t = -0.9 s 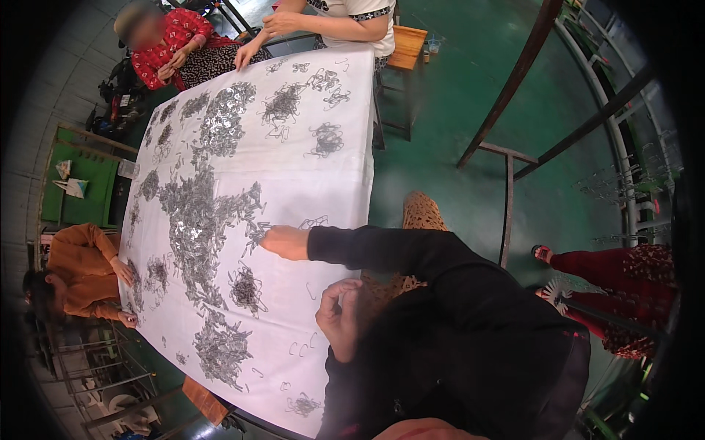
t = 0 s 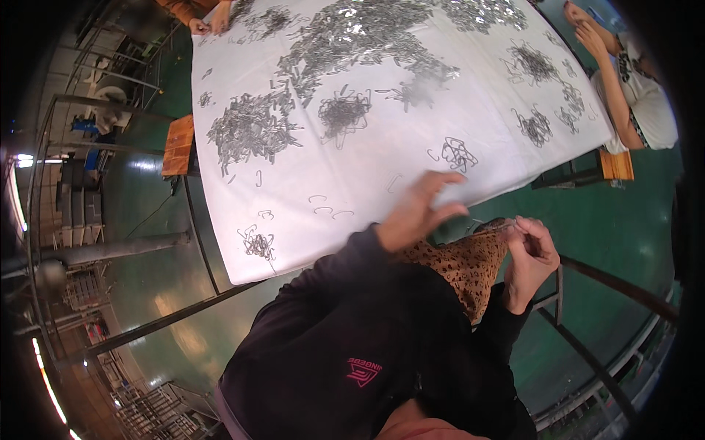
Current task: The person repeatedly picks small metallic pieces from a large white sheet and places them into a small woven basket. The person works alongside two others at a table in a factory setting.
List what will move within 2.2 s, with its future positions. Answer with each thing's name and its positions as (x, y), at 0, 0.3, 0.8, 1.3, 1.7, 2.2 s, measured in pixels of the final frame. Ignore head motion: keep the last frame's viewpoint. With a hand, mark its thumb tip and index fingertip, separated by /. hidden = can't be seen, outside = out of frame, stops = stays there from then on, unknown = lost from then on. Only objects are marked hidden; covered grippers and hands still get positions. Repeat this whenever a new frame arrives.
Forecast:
single wire hook: hidden (342, 131) (435, 171) (494, 212) hidden hidden
left hand: (452, 195)/(453, 182) (341, 139)/(336, 140) (439, 173)/(439, 172) (489, 215)/(492, 211) (490, 214)/(493, 213) (487, 223)/(489, 217)
right hand: (510, 231)/(519, 220) (510, 228)/(517, 217) (501, 228)/(508, 216) (494, 229)/(500, 218) (509, 222)/(512, 211) (443, 91)/(435, 89)

